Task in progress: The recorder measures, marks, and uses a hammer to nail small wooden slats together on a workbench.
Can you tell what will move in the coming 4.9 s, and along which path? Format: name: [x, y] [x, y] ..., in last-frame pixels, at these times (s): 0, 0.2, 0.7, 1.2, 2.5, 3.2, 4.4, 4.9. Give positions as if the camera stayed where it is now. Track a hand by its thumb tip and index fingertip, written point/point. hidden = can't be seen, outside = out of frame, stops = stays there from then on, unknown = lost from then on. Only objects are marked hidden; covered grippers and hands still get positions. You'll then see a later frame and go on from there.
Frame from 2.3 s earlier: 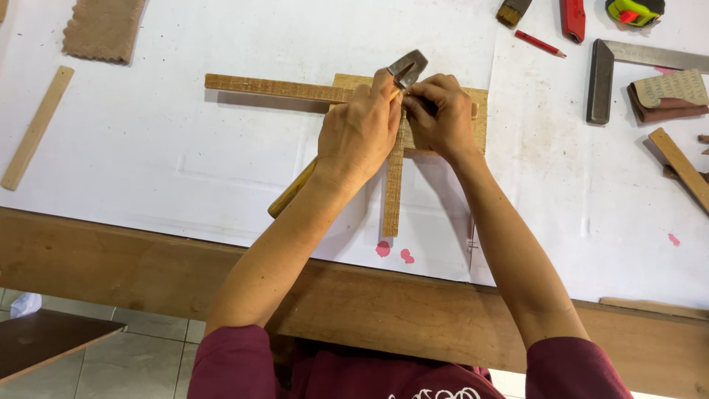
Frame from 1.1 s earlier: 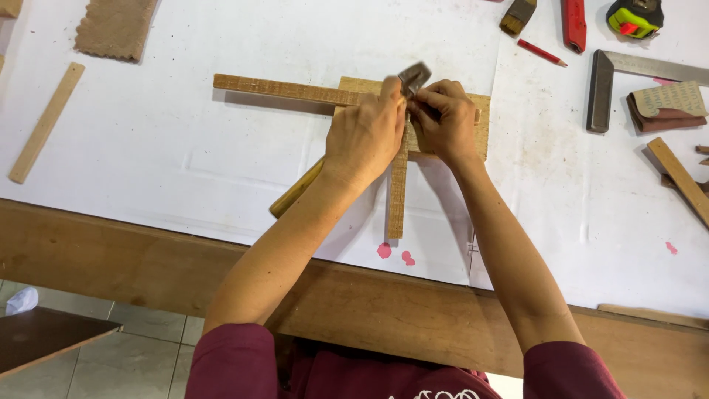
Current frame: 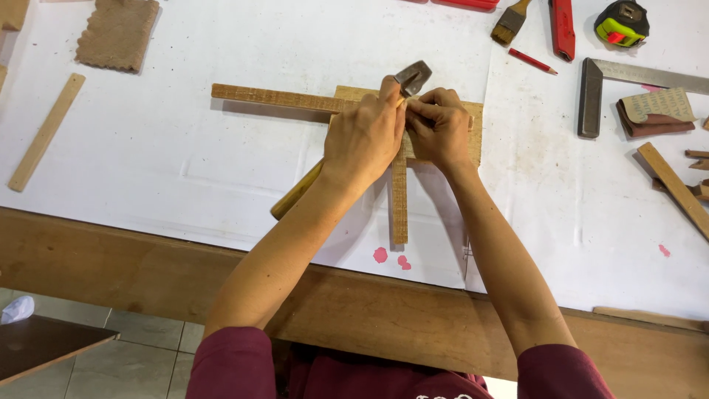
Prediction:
left hand: [403, 103]/[390, 90] [392, 106]/[376, 91] [408, 156]/[381, 104] [405, 154]/[382, 100] [404, 111]/[389, 85] [403, 111]/[389, 89] [393, 108]/[377, 90] [379, 120]/[366, 100]

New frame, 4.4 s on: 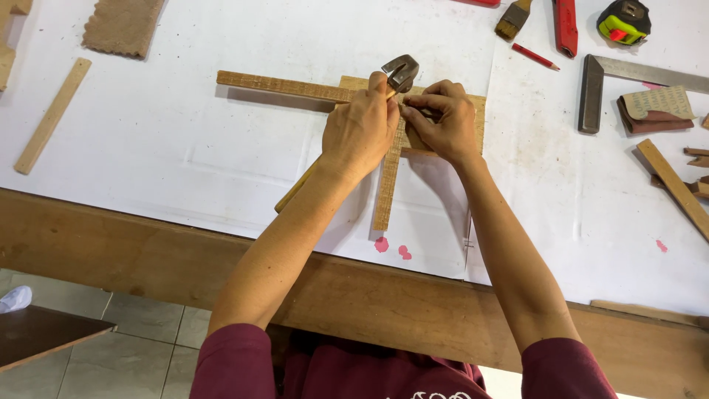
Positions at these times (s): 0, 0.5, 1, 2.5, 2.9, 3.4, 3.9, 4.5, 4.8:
claw hammer with wooden handle: [368, 117] [362, 113] [365, 114] [328, 96] [201, 85] [157, 100] [166, 104] [166, 69] [166, 69]
left hand: [395, 99]/[380, 82] [380, 112]/[368, 92] [379, 112]/[371, 92] [364, 92]/[375, 62] [244, 72]/[243, 45] [197, 72]/[189, 54] [199, 75]/[193, 59] [251, 53]/[239, 24] [335, 59]/[331, 25]
right hand: [406, 110]/[408, 98] [417, 116]/[413, 91] [412, 112]/[410, 90] [402, 101]/[391, 56] [279, 96]/[237, 37] [226, 81]/[177, 47] [222, 81]/[185, 51] [267, 70]/[239, 26] [349, 77]/[332, 32]

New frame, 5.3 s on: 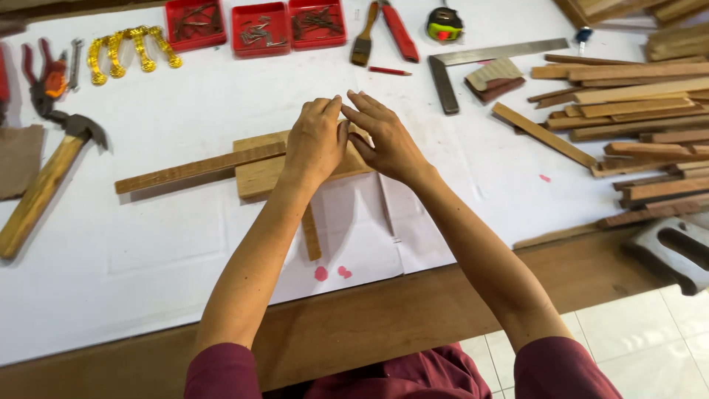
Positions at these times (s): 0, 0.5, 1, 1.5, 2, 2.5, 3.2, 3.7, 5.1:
long pale wooden slat: [648, 89] [648, 89] [648, 89] [648, 89] [693, 94] outside outside stops
short pale wooden slat: [634, 106] [634, 106] [634, 106] [634, 106] [658, 117] [655, 96] [639, 92] [664, 92] [664, 92]
left hand: [346, 125]/[339, 99] [464, 141]/[469, 116] [568, 143]/[577, 126] [629, 133]/[645, 122] [630, 121]/[633, 113] [610, 91]/[631, 89] [617, 124]/[613, 114] [605, 148]/[596, 132] [634, 115]/[649, 105]
right hand: [351, 137]/[340, 105] [471, 150]/[473, 121] [567, 160]/[583, 129] [648, 161]/[659, 126] [649, 152]/[657, 136] [648, 155]/[655, 141] [650, 158]/[662, 142] [647, 162]/[659, 150] [642, 170]/[654, 153]

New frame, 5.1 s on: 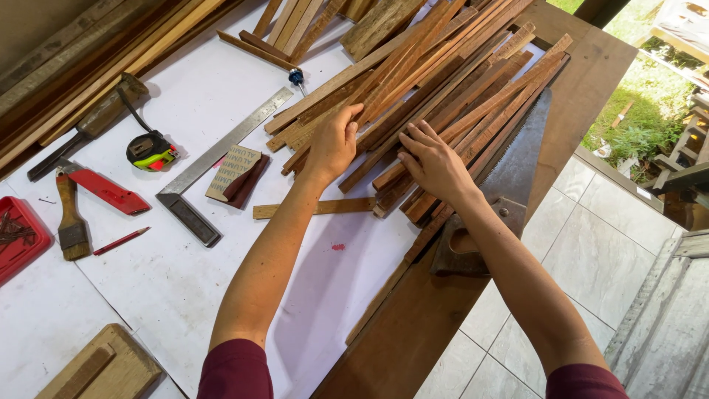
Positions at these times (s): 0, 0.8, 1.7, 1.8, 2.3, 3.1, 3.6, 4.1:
long pale wooden slat: [349, 75] [349, 75] [349, 75] [349, 75] [349, 75] [349, 75] [349, 69] [362, 68]
long reddish-brown wooden slat: [471, 119] [477, 100] [427, 93] [414, 88] [419, 101] stops
thin reddish-brown wooden slat: [393, 69] [372, 83] [372, 83] [372, 83] [372, 83] hidden hidden hidden
left hand: [356, 123]/[361, 106] [389, 148]/[387, 142] [355, 156]/[341, 140] [345, 135]/[335, 122] [341, 139]/[331, 118] [348, 160]/[346, 129] [319, 117]/[310, 95] [312, 126]/[313, 113]
right hand: [400, 157]/[401, 135] [428, 169]/[430, 135] [405, 170]/[403, 141] [405, 167]/[405, 145] [378, 146]/[378, 124] [368, 131]/[361, 113] [375, 129]/[367, 125] [361, 118]/[352, 80]

